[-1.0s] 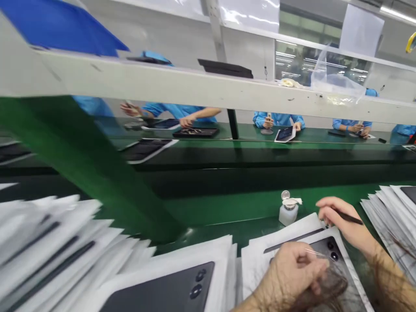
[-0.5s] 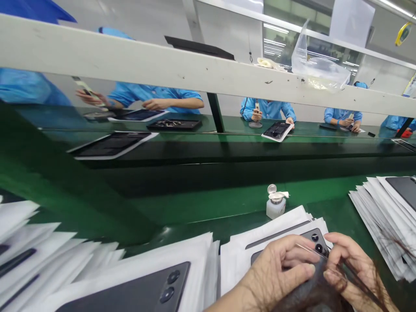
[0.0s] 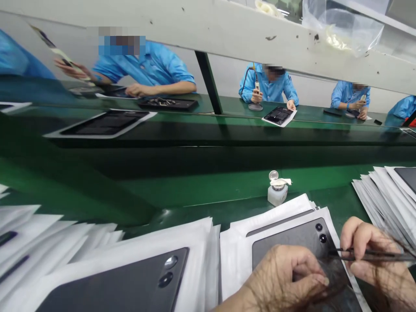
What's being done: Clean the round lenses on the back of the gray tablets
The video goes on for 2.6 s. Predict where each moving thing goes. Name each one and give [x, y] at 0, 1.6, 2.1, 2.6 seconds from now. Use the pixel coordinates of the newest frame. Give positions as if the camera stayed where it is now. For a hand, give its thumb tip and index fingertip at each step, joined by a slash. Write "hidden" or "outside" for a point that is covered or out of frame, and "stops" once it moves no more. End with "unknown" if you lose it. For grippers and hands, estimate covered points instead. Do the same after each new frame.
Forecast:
black tweezers: [374, 256] [347, 219] [347, 220] [359, 220]
clear plastic film sheet: [323, 288] hidden hidden [328, 275]
right hand: [353, 269]/[358, 266] [332, 218]/[341, 222] [331, 218]/[340, 222] [343, 221]/[350, 225]

